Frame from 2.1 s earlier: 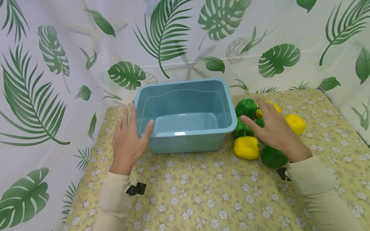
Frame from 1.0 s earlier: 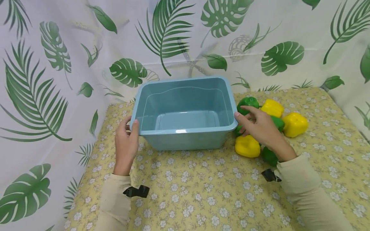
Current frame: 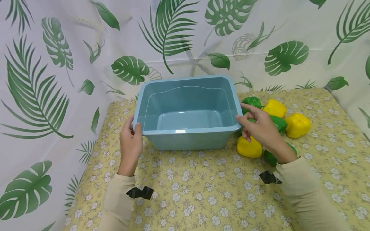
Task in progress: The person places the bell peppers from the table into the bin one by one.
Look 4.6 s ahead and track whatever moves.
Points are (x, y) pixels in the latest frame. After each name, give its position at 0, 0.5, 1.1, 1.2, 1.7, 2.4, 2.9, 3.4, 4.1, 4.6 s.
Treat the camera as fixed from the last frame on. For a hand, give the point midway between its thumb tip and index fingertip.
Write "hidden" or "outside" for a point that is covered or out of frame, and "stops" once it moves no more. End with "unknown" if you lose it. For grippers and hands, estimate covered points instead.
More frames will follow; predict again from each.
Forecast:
left hand: (146, 117) (147, 119) (148, 119) (149, 119) (166, 119) (174, 125) (176, 125) stops

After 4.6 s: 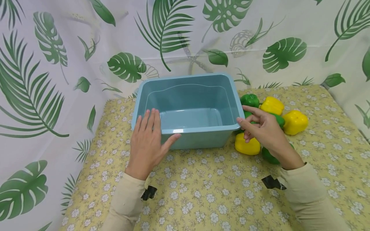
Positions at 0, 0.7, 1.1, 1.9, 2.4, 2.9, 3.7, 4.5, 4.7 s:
right hand: (241, 113) (241, 113) (241, 113) (242, 113) (251, 107) (265, 100) (285, 98) (293, 105) (292, 107)

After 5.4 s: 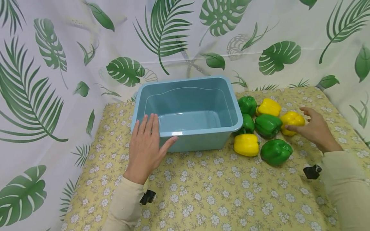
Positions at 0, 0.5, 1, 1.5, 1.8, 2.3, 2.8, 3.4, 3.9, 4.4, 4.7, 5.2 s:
yellow bell pepper: (292, 123) (292, 122) (292, 122) (292, 122) (292, 122) (292, 122) (292, 122) (293, 122) (295, 122) (297, 119) (299, 116) (298, 110)
right hand: (289, 115) (288, 120) (286, 122) (286, 123) (285, 123) (286, 124) (287, 124) (289, 124) (292, 123) (294, 121) (295, 117) (294, 112)

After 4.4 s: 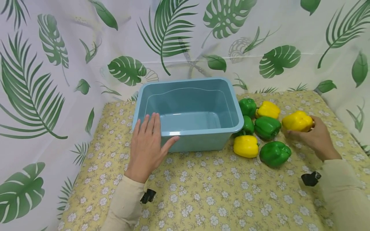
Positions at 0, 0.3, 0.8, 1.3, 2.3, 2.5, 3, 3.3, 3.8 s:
yellow bell pepper: (297, 122) (299, 118) (298, 113) (293, 107) (283, 102) (280, 101) (274, 96) (272, 94) (268, 93)
right hand: (293, 123) (294, 120) (293, 115) (289, 110) (278, 105) (276, 105) (271, 101) (270, 98) (266, 98)

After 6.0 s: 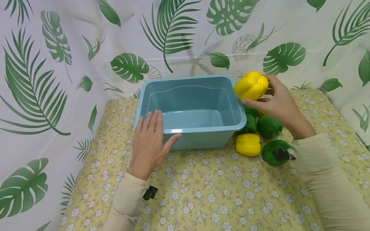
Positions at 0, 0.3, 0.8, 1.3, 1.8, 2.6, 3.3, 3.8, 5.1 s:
yellow bell pepper: (251, 87) (246, 88) (240, 89) (236, 91) (231, 93) (227, 96) (222, 98) (218, 99) (214, 100)
right hand: (250, 92) (246, 93) (241, 94) (236, 95) (232, 97) (229, 100) (224, 102) (221, 103) (217, 103)

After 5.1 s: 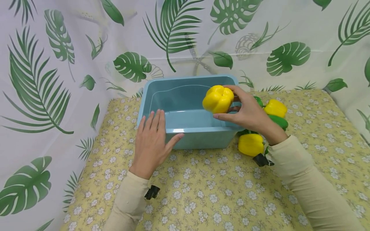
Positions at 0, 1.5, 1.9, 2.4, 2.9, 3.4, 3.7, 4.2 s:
yellow bell pepper: (218, 100) (184, 124) stops
right hand: (221, 103) (234, 95) (246, 93) (260, 94) (270, 98) (278, 103) (282, 107) (285, 113)

